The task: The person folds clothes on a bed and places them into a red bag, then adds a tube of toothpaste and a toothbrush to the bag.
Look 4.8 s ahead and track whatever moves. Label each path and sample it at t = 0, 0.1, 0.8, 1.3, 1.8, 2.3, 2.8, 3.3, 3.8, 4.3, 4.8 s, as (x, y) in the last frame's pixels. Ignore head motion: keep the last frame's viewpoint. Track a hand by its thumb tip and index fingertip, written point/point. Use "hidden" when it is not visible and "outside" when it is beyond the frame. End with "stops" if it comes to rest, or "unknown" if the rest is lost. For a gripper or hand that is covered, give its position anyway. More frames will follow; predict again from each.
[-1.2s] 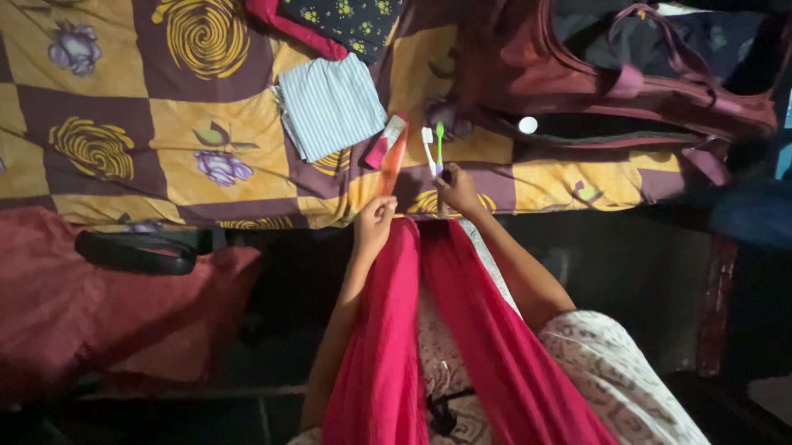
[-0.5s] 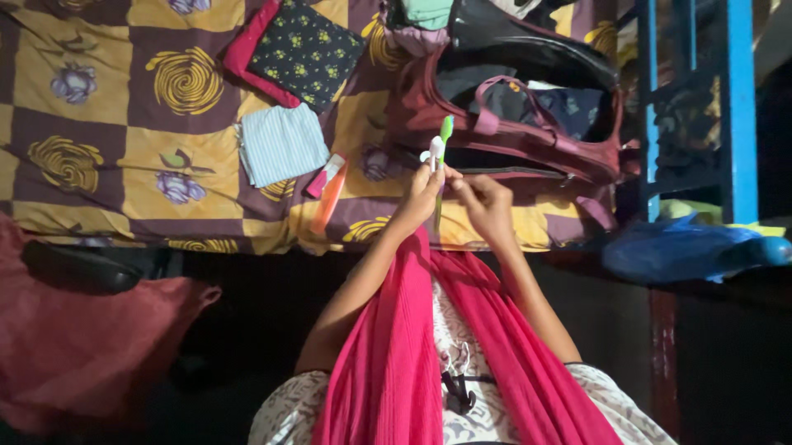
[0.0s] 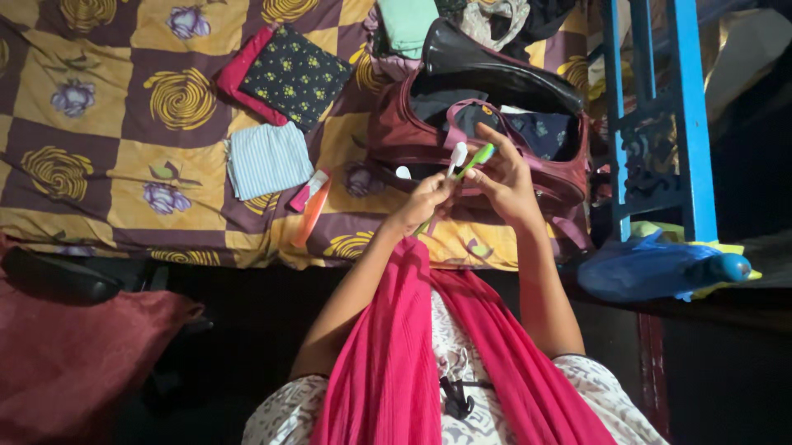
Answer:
pair of toothbrushes, green and white-purple: (450, 183) (457, 179) (485, 141) (493, 145) (457, 152) (449, 126) (431, 149) (438, 160) (433, 156) stops
left hand: (455, 182)/(457, 187) (457, 177)/(466, 178) (450, 160)/(454, 164) (412, 160)/(417, 160) (408, 171)/(411, 173) (399, 170)/(402, 172) (400, 173)/(402, 176) stops
right hand: (465, 172)/(480, 126) (470, 170)/(480, 122) (502, 124)/(512, 107) (517, 131)/(523, 118) (464, 145)/(463, 133) (465, 115)/(468, 96) (437, 142)/(434, 130) (442, 164)/(438, 144) (440, 156)/(442, 152) (441, 159)/(432, 144) (439, 164)/(427, 148)

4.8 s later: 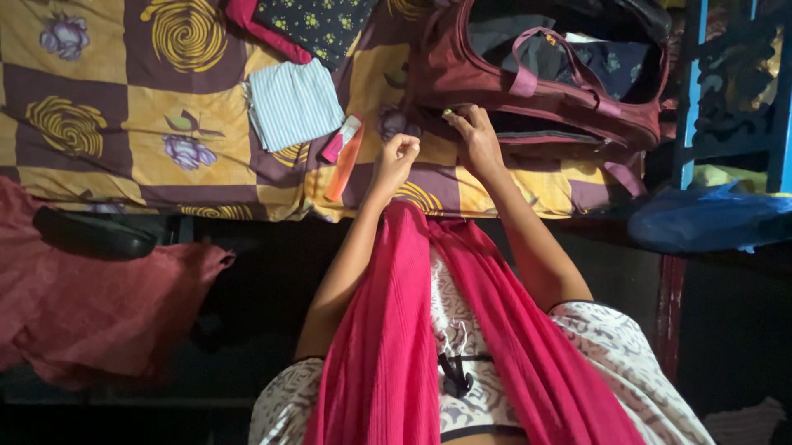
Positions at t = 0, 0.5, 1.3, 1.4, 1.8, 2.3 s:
left hand: (416, 144)/(417, 142) (417, 145)/(417, 144) (392, 174)/(391, 172) (378, 177)/(379, 177) (312, 199)/(313, 199) (292, 211)/(295, 210)
right hand: (458, 130)/(445, 113) (460, 128)/(445, 106) (422, 158)/(414, 140) (402, 169)/(399, 161) (358, 161)/(363, 155) (339, 162)/(354, 162)

